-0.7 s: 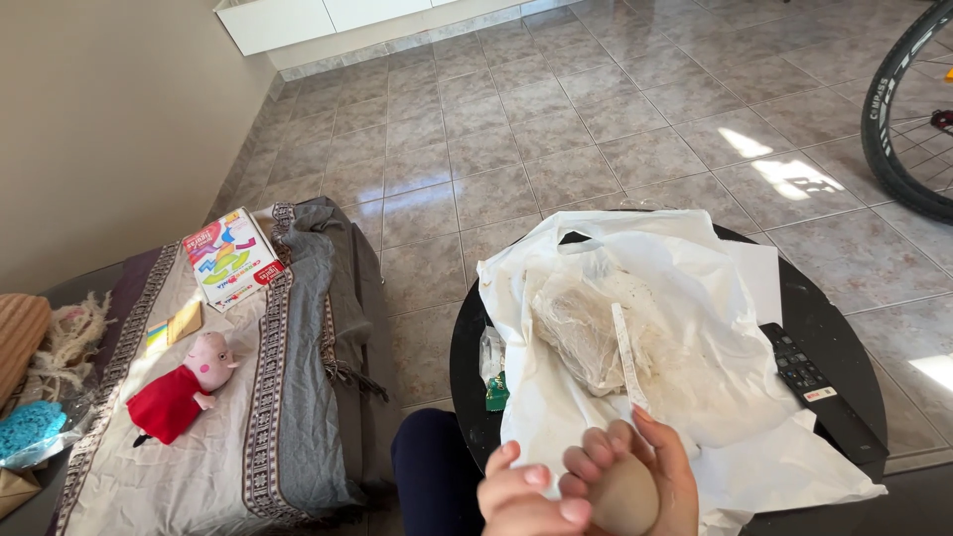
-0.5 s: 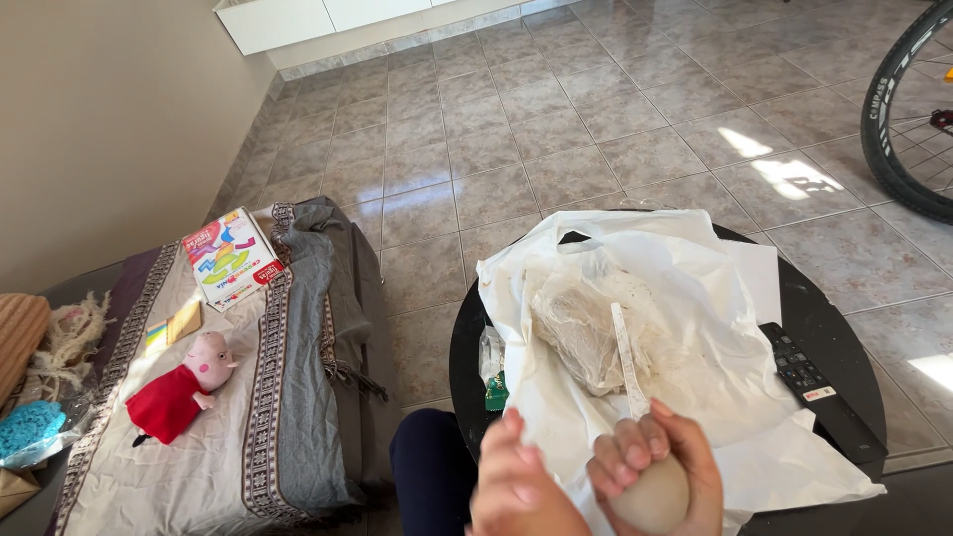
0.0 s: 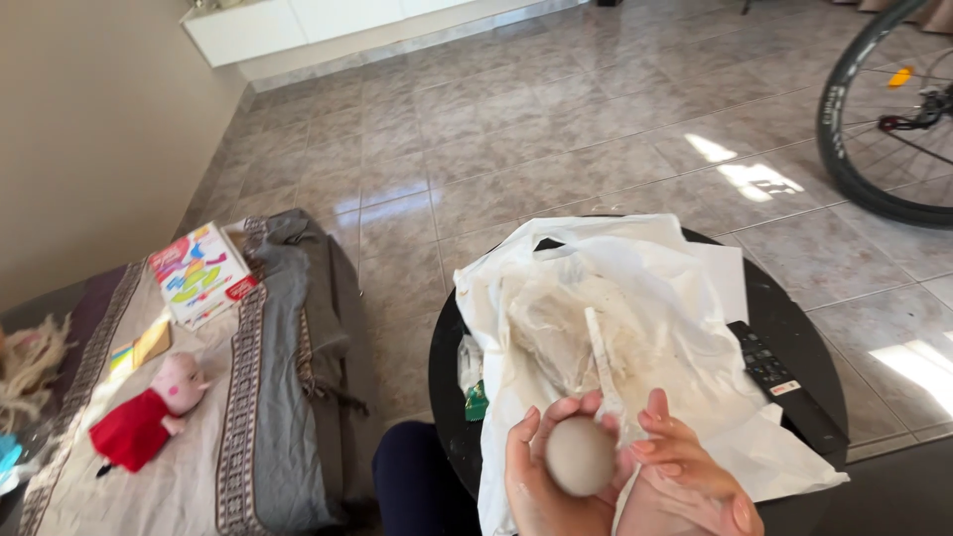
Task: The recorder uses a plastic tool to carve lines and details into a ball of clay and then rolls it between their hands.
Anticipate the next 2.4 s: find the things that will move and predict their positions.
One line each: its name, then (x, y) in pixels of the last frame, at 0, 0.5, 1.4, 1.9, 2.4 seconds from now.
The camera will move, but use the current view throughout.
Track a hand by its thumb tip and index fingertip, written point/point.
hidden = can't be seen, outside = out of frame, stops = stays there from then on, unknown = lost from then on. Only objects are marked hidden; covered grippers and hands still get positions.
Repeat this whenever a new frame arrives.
gray clay ball: (579, 456) (525, 497) (612, 465) (494, 491) (592, 469)
left hand: (523, 411)/(566, 408) (473, 474)/(511, 471) (540, 418)/(581, 386) (449, 451)/(485, 463) (499, 520)/(510, 490)
right hand: (740, 491)/(666, 472) (627, 425)/(575, 386) (725, 433)/(683, 398) (683, 429)/(630, 401) (605, 399)/(579, 423)

